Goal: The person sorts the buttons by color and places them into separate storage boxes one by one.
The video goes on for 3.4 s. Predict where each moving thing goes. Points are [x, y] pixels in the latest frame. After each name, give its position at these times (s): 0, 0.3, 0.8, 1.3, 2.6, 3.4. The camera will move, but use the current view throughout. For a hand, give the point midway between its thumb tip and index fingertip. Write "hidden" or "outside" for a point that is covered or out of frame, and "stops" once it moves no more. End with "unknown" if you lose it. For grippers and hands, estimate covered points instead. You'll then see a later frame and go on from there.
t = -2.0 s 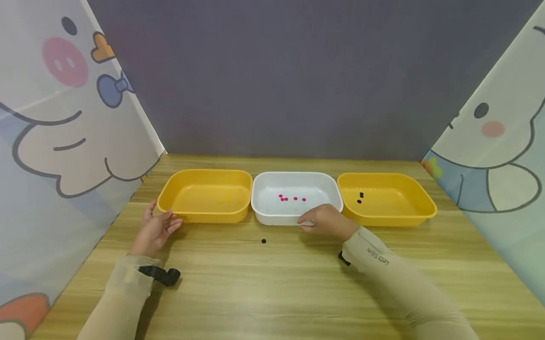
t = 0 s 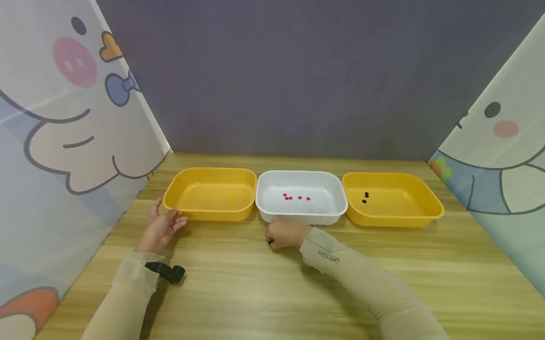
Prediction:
small black button: [270, 242] [270, 242] [276, 231] [292, 220] [357, 197] [377, 187]
right hand: [275, 248] [276, 247] [280, 237] [296, 225] [363, 203] [384, 193]

